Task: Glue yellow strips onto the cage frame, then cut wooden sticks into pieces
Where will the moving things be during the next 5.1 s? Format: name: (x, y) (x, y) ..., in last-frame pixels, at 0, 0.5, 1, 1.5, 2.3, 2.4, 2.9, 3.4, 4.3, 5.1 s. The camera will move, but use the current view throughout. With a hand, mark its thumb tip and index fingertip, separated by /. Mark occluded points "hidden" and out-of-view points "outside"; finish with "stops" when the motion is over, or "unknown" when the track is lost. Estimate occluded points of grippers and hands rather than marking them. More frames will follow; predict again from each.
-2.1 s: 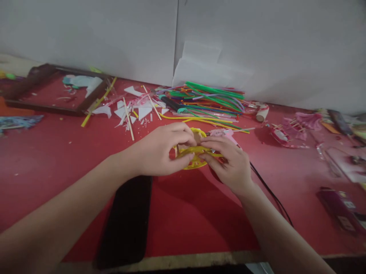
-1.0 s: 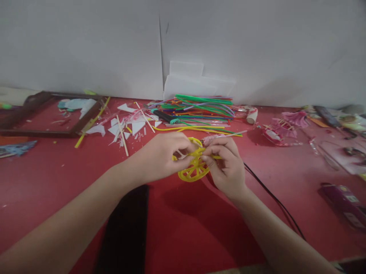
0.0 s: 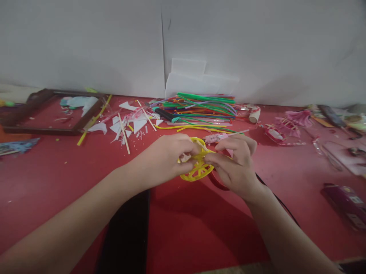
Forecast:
yellow round cage frame: (196, 161) (195, 160) (196, 158) (198, 159) (191, 164) (190, 167) (192, 187) (185, 200) (192, 144) (184, 156)
left hand: (192, 161)/(196, 161) (194, 160)/(199, 161) (195, 160)/(200, 159) (195, 159)/(194, 162) (194, 150)/(191, 151) (193, 152)/(191, 153) (195, 168)/(193, 169) (194, 176)/(199, 161) (171, 116)/(173, 112) (180, 133)/(186, 126)
right hand: (209, 155)/(205, 161) (209, 156)/(207, 157) (208, 155)/(209, 156) (209, 157)/(206, 152) (218, 167)/(208, 149) (207, 162)/(206, 151) (203, 172)/(202, 165) (199, 185)/(201, 183) (208, 148)/(210, 151) (203, 157)/(205, 161)

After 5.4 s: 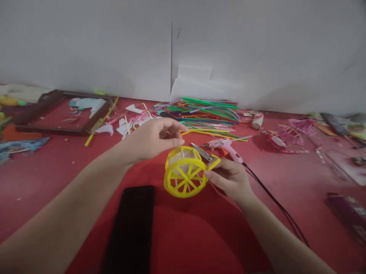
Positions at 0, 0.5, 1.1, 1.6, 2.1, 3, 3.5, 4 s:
yellow round cage frame: (185, 173) (184, 177) (180, 184) (186, 169) (183, 167) (183, 168) (184, 170) (185, 171)
left hand: (185, 142)/(186, 133) (174, 114)/(177, 112) (192, 166)/(193, 170) (184, 175)/(189, 171) (184, 184)/(189, 180) (186, 183)/(191, 187) (179, 186)/(188, 190) (184, 189)/(190, 185)
right hand: (204, 173)/(206, 174) (202, 182)/(205, 182) (196, 186)/(199, 184) (196, 174)/(196, 179) (209, 180)/(208, 172) (205, 174)/(196, 186) (202, 182)/(196, 189) (207, 183)/(197, 191)

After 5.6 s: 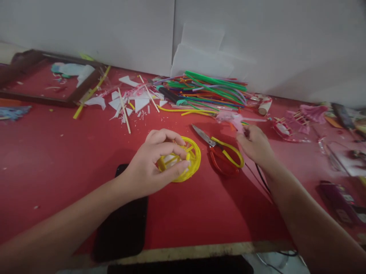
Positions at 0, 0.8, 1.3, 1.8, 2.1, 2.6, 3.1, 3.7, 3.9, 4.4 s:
yellow round cage frame: (182, 159) (175, 156) (176, 156) (177, 155) (177, 155) (177, 155) (178, 155) (180, 153) stops
pink hot glue gun: (234, 120) (253, 191) (239, 199) (237, 198) (238, 198) (240, 198) (253, 134) (239, 136) (233, 137) (233, 137)
left hand: (184, 161)/(184, 160) (181, 154)/(181, 155) (184, 155)/(184, 155) (184, 155)/(184, 155) (183, 156)/(184, 156) (184, 155)/(184, 156) (184, 157)/(184, 157) (191, 178)/(180, 160) (188, 176)/(178, 164) (189, 173)/(185, 163)
right hand: (236, 134)/(236, 133) (238, 190)/(233, 183) (229, 192)/(226, 188) (229, 187)/(226, 187) (230, 187)/(228, 188) (235, 188)/(229, 183) (249, 149)/(267, 155) (241, 145)/(242, 140) (217, 154)/(208, 149) (198, 167)/(192, 167)

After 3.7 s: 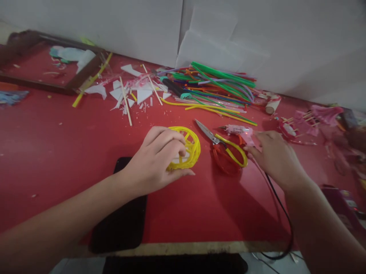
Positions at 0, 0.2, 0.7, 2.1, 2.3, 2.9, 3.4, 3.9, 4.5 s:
left hand: (193, 175)/(182, 155) (190, 172)/(180, 160) (191, 170)/(188, 159) (190, 167)/(187, 163) (190, 166)/(185, 160) (192, 168)/(183, 162) (191, 167)/(190, 162) (187, 163)/(190, 163) (187, 164)/(191, 166)
right hand: (245, 144)/(247, 139) (221, 152)/(212, 146) (201, 164)/(194, 164) (198, 161)/(196, 157) (202, 161)/(198, 166) (207, 173)/(201, 177) (211, 163)/(201, 165) (205, 166)/(201, 165) (205, 162)/(203, 164)

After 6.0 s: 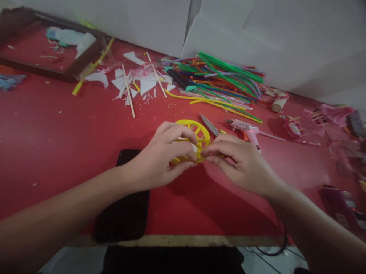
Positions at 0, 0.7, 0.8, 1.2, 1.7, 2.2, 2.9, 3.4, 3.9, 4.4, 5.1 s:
yellow round cage frame: (192, 142) (191, 142) (191, 142) (191, 144) (186, 151) (187, 154) (185, 155) (185, 155) (185, 159) stops
scissors with red and yellow handles: (217, 132) (217, 132) (217, 132) (217, 132) (217, 132) (217, 132) (217, 132) (222, 137) (233, 150) (249, 171) (237, 172)
left hand: (194, 159)/(193, 162) (190, 158)/(193, 164) (191, 158)/(193, 163) (198, 166)/(196, 162) (205, 140)/(212, 142) (195, 125)/(193, 125) (169, 120)/(166, 113) (187, 133)/(189, 128) (180, 177)/(187, 128) (180, 176)/(188, 125) (179, 175)/(191, 127)
right hand: (210, 157)/(202, 156) (213, 153)/(204, 158) (214, 153)/(204, 158) (210, 153)/(204, 152) (211, 152)/(208, 151) (235, 125)/(231, 121) (247, 134)/(249, 144) (233, 158)/(228, 148) (239, 169)/(242, 164) (246, 191)/(253, 186) (244, 189)/(251, 186)

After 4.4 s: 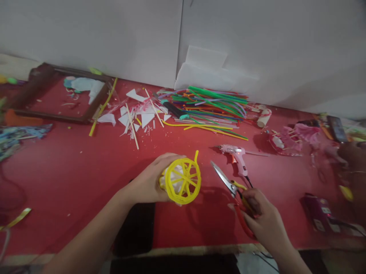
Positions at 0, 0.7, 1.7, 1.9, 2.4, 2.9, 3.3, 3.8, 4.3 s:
yellow round cage frame: (181, 180) (181, 182) (178, 179) (179, 179) (182, 180) (185, 188) stops
scissors with red and yellow handles: (235, 190) (227, 190) (224, 187) (224, 185) (221, 171) (216, 167) stops
left hand: (179, 202)/(183, 160) (178, 200)/(185, 161) (177, 199)/(182, 159) (176, 200)/(182, 158) (180, 213)/(181, 157) (180, 220)/(188, 166) (179, 221)/(188, 167) (178, 219)/(186, 168) (186, 217)/(183, 167)
right hand: (235, 206)/(241, 201) (233, 205)/(239, 201) (231, 197)/(240, 201) (225, 195)/(238, 198) (224, 182)/(231, 181) (205, 169)/(199, 167) (191, 166)/(191, 169) (213, 133)/(212, 124) (244, 166)/(245, 162)

